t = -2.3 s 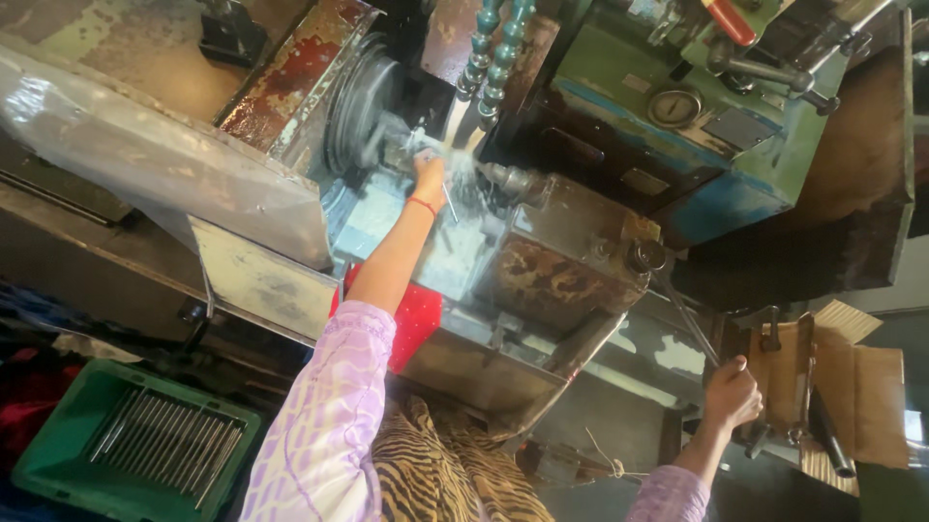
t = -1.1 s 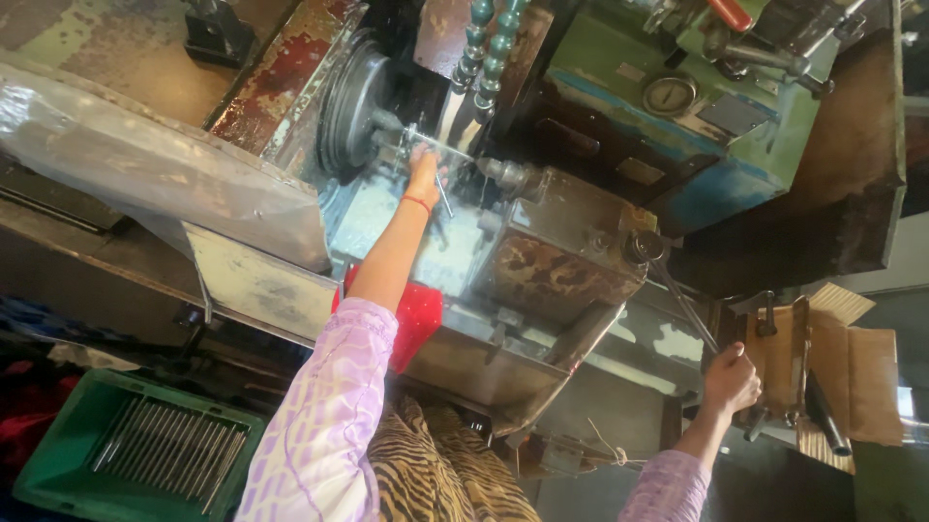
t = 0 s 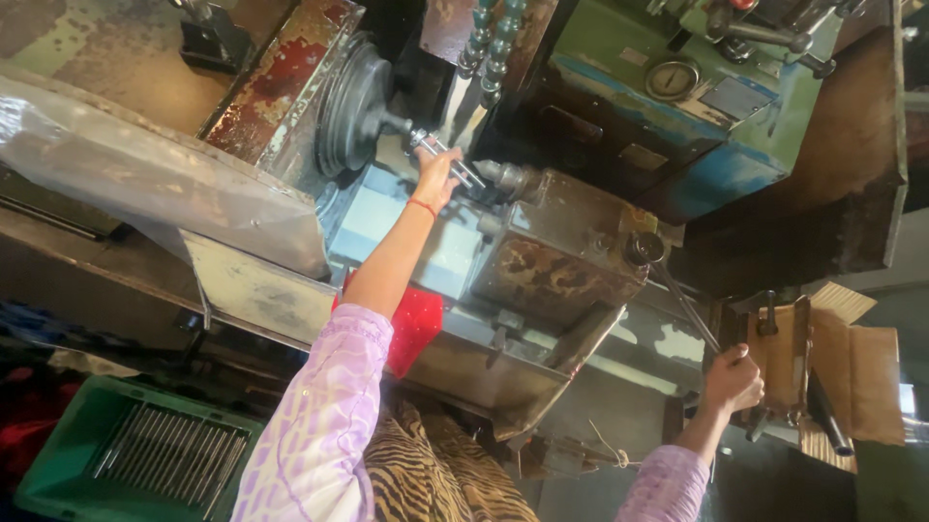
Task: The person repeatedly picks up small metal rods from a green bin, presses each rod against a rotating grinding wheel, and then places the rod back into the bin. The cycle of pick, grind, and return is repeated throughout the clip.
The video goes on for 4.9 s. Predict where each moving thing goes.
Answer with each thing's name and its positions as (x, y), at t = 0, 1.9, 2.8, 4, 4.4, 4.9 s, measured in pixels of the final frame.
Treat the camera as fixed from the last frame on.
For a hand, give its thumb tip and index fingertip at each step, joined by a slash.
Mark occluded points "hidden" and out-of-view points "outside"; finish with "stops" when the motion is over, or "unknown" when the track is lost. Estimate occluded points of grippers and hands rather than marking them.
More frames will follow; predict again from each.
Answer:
long steel tailstock lever: (688, 309) (698, 325) stops
small steel rod: (446, 167) (249, 346) (208, 413) hidden hidden hidden
small steel rod: (457, 164) (453, 130) hidden hidden hidden hidden
ring-shaped metal driving clamp: (417, 142) (295, 330) (215, 407) (355, 393) (340, 397) (300, 404)
left hand: (463, 144)/(436, 127) (311, 329)/(287, 328) (235, 389)/(210, 411) (216, 491)/(219, 491) (202, 476)/(209, 479) (235, 418)/(241, 390)
right hand: (750, 336)/(731, 354) (510, 384)/(494, 370) (271, 362)/(267, 378) (391, 394)/(393, 386) (377, 402)/(377, 391) (342, 405)/(341, 392)

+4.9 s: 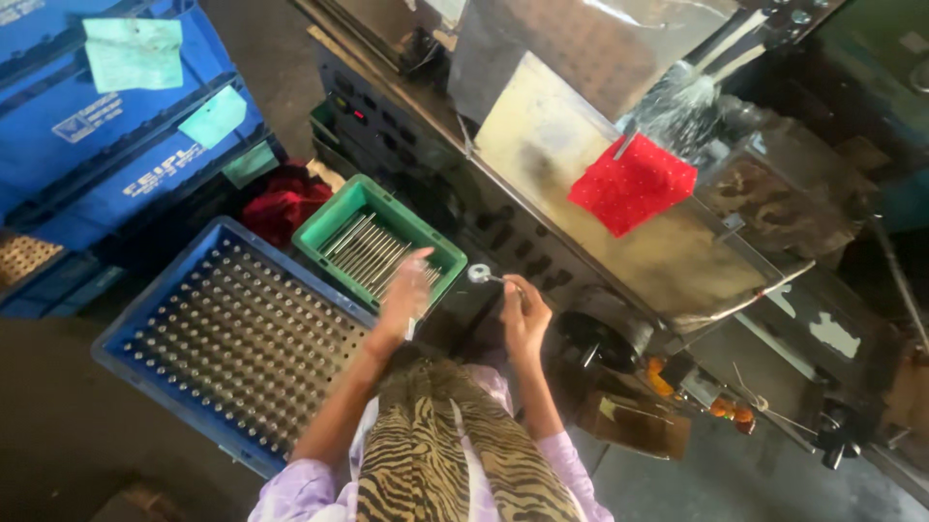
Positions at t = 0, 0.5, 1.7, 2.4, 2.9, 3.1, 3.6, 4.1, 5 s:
long steel tailstock lever: (900, 283) (900, 283) (900, 283) (900, 283) (900, 283) (900, 283) (900, 283) (900, 283) (845, 315)
small steel rod: (414, 312) (495, 266) (515, 279) (528, 284) (477, 320) (431, 319) (388, 285) (585, 212) (621, 156)
ring-shaped metal driving clamp: (479, 273) (499, 265) (515, 279) (528, 282) (505, 288) (440, 275) (370, 252) (624, 174) hidden
left hand: (419, 269)/(425, 252) (512, 273)/(506, 256) (542, 296)/(532, 288) (556, 294)/(544, 292) (514, 295)/(509, 300) (439, 263)/(432, 274) (368, 233)/(374, 250) (631, 165)/(613, 172) (641, 103)/(634, 106)
right hand: (509, 287)/(507, 279) (534, 286)/(528, 280) (547, 312)/(545, 304) (560, 333)/(584, 342) (516, 332)/(528, 348) (515, 337)/(529, 352) (552, 313)/(563, 327) (771, 294)/(772, 303) (877, 360)/(855, 386)

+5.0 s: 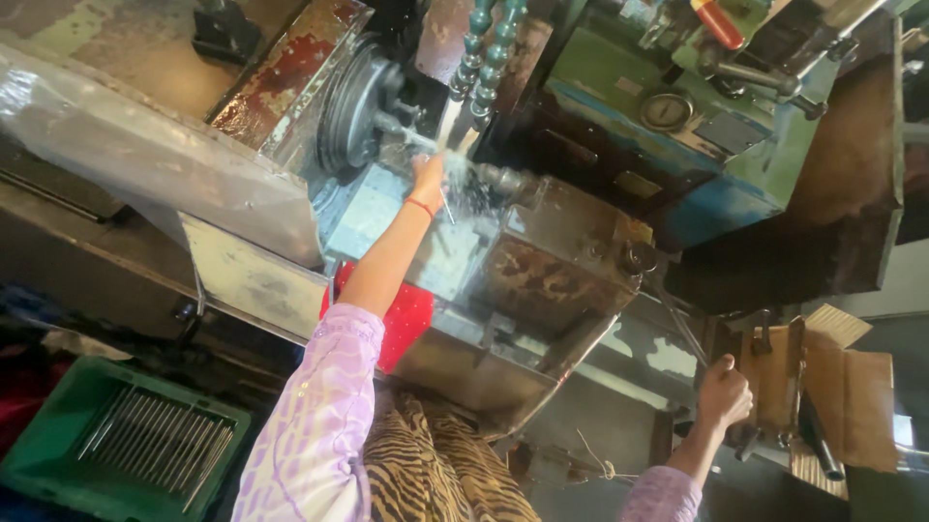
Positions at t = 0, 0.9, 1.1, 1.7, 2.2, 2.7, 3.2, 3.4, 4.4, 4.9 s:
small steel rod: (433, 146) hidden hidden (443, 156) (459, 172) (447, 180) (436, 166) (435, 163) (434, 160) (452, 148)
small steel rod: (444, 202) (444, 200) (445, 200) (446, 189) (466, 165) (456, 171) (445, 158) (445, 155) (450, 155) (460, 148)
ring-shaped metal driving clamp: hidden hidden hidden hidden (446, 132) (433, 147) (416, 142) (414, 137) (414, 134) (419, 130)
ring-shaped metal driving clamp: hidden hidden hidden hidden (435, 134) (421, 150) (406, 148) (405, 143) (404, 142) (428, 88)
left hand: (446, 144)/(441, 147) (443, 149)/(439, 143) (444, 149)/(439, 141) (446, 143)/(437, 131) (474, 142)/(455, 126) (461, 150)/(438, 139) (447, 144)/(418, 132) (449, 145)/(416, 128) (449, 141)/(416, 123) (455, 97)/(447, 102)
right hand: (731, 347)/(722, 371) (732, 353)/(722, 376) (734, 352)/(724, 373) (725, 360)/(715, 379) (739, 354)/(725, 376) (745, 357)/(723, 380) (738, 357)/(726, 374) (726, 361)/(723, 376) (716, 380)/(719, 395) (579, 456)/(564, 451)

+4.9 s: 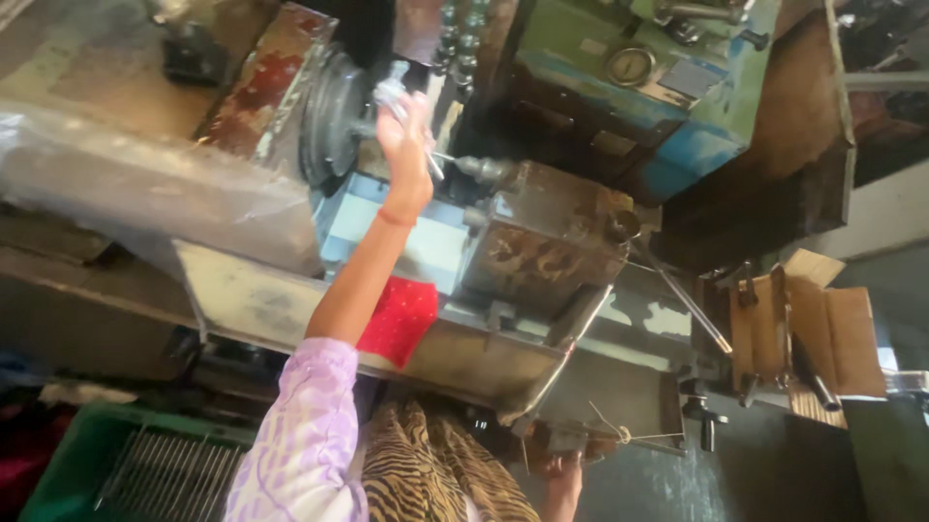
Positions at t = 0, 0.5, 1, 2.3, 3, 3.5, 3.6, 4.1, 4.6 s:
small steel rod: (422, 148) (291, 311) (260, 375) (259, 406) (287, 404) (189, 426) (195, 399) (219, 414) (206, 465)
ring-shaped metal driving clamp: (390, 93) (289, 311) (226, 365) (207, 418) (238, 411) (145, 400) (196, 395) (216, 415) (217, 454)
small metal gauge block: hidden hidden (444, 298) (310, 406) (329, 396) (534, 241) (531, 240) hidden hidden
left hand: (418, 98)/(411, 104) (312, 302)/(308, 318) (212, 352)/(215, 331) (198, 390)/(200, 375) (231, 377)/(230, 364) (172, 381)/(179, 385) (224, 375)/(217, 392) (245, 387)/(249, 415) (229, 433)/(209, 465)
right hand: (589, 433)/(574, 431) (588, 344)/(589, 339) (433, 293)/(426, 295) (320, 393)/(316, 401) (341, 390)/(337, 403) (521, 227)/(537, 236) (521, 233)/(535, 239) (274, 389)/(274, 406) (259, 403)/(254, 414)

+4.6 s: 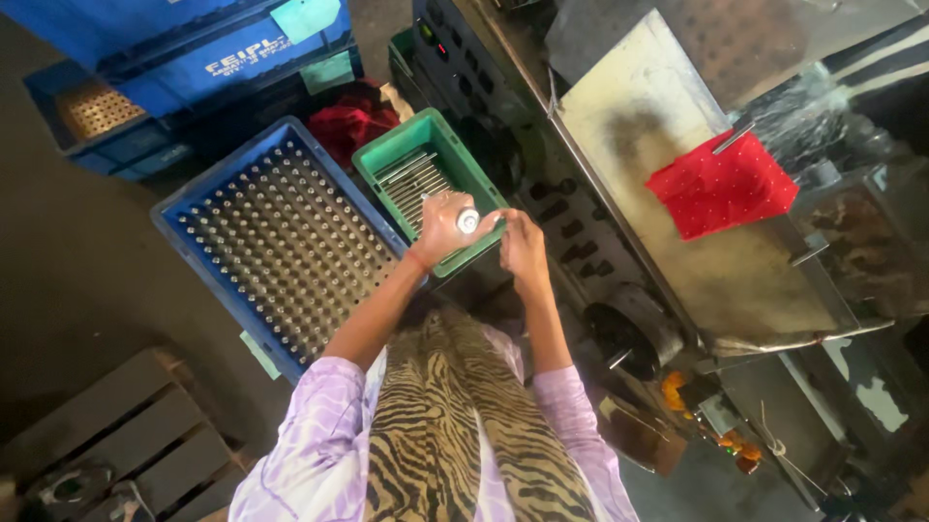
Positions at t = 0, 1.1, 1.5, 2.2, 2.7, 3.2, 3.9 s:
small steel rod: hidden hidden hidden (382, 234) (540, 230) (547, 266) (572, 259)
ring-shaped metal driving clamp: (467, 220) (593, 260) (576, 259) (550, 252) (544, 229) (546, 266) (574, 258)
left hand: (496, 211)/(466, 222) (408, 250)/(409, 250) (382, 238)/(380, 243) (391, 225)/(383, 225) (540, 244)/(549, 215) (548, 278)/(558, 252) (594, 280)/(590, 264)
right hand: (512, 210)/(495, 216) (610, 284)/(614, 281) (592, 283)/(596, 278) (565, 275)/(570, 268) (581, 255)/(575, 244) (586, 265)/(568, 287) (590, 295)/(597, 291)

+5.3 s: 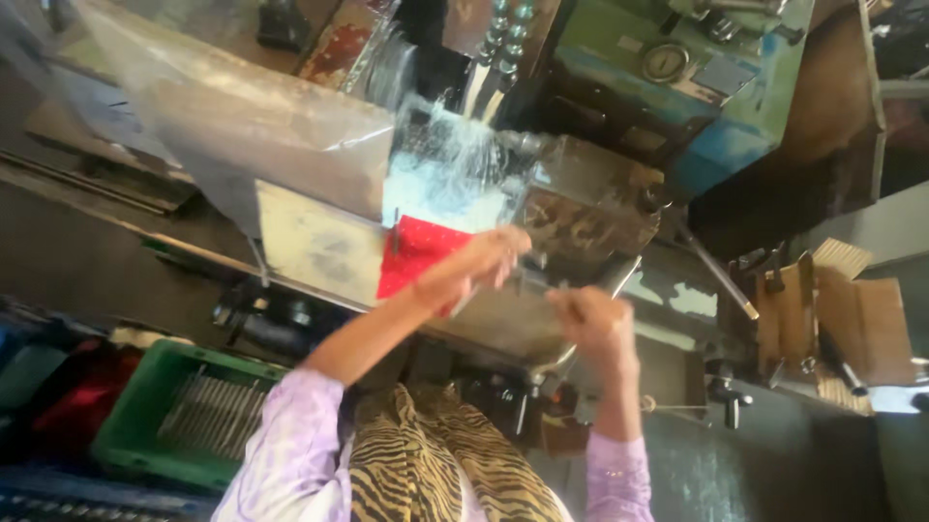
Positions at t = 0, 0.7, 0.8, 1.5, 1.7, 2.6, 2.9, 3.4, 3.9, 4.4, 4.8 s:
long steel tailstock lever: (718, 271) (694, 278) (692, 278) (696, 265) (698, 262) stops
small steel rod: hidden (452, 140) (451, 147) (460, 160) (457, 159) (442, 153) (461, 142) (353, 283) (303, 342) (299, 373) (304, 371)
small steel rod: (472, 287) (461, 166) (462, 165) (478, 142) (472, 141) (469, 123) (469, 123) (469, 123) (469, 123) hidden hidden
ring-shaped metal driving clamp: hidden (424, 129) (425, 131) (433, 137) (429, 138) (411, 138) (442, 96) (353, 283) (281, 335) (272, 368) (264, 377)
ring-shaped metal driving clamp: hidden hidden hidden (452, 125) (446, 125) (429, 110) (429, 110) (429, 110) hidden hidden hidden
small metal gauge block: hidden hidden hidden hidden hidden hidden hidden hidden hidden (321, 369) (340, 359)
left hand: (524, 246)/(522, 249) (456, 132)/(442, 118) (454, 131)/(441, 122) (471, 132)/(448, 124) (468, 134)/(445, 126) (442, 110)/(421, 113) (463, 105)/(464, 111) (378, 275)/(370, 292) (276, 317)/(268, 298) (274, 357)/(273, 342) (242, 359)/(244, 348)
right hand: (556, 298)/(566, 306) (732, 302)/(729, 326) (731, 307)/(728, 329) (750, 299)/(736, 323) (752, 299)/(736, 325) (758, 353)/(752, 357) (594, 425)/(582, 428) (608, 314)/(607, 319) (501, 244)/(486, 244) (312, 366)/(316, 369) (338, 360)/(345, 360)

